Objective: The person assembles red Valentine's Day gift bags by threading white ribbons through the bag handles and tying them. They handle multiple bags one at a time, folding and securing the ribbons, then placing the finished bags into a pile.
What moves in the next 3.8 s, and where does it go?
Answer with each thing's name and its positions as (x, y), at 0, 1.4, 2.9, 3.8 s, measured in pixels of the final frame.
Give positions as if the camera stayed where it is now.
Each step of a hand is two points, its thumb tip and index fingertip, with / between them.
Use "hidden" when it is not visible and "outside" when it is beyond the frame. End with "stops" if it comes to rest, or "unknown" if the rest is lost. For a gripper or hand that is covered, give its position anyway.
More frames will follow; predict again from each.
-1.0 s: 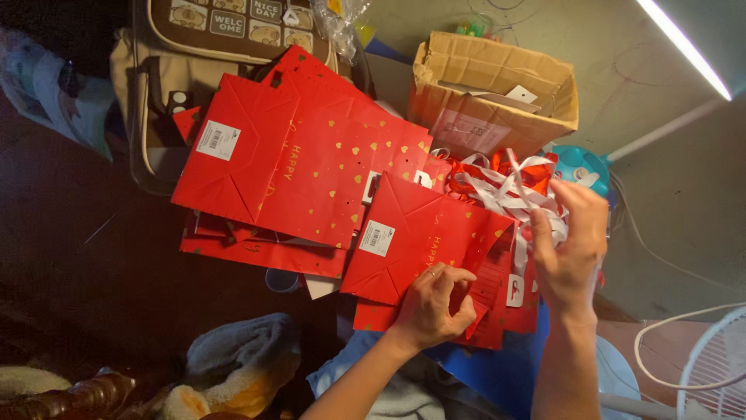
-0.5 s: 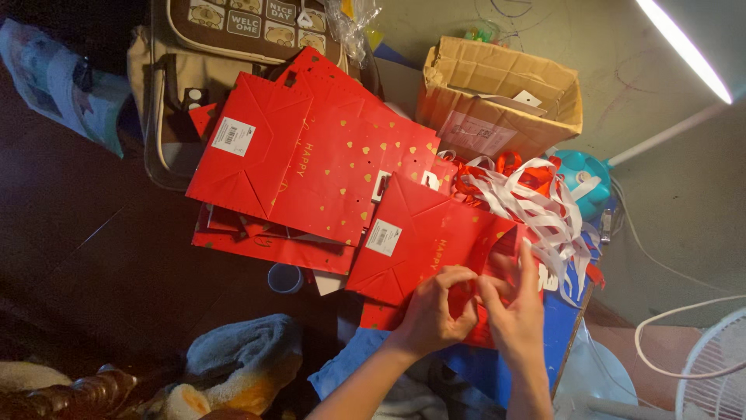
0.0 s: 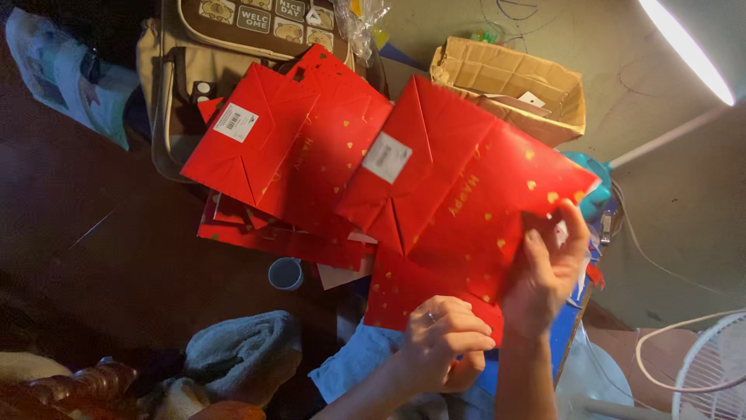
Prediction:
red gift bag with gold hearts and barcode label: (466, 187) (336, 147) stops
red gift bag with Valentine's lettering: (422, 288) (422, 288) (417, 292) (406, 293)
left hand: (482, 337)/(487, 338) (464, 328)/(467, 283) (470, 311)/(465, 307) (461, 291)/(459, 287)
right hand: (529, 233)/(563, 199) (506, 260)/(512, 230) (477, 298)/(491, 268) (486, 291)/(483, 269)

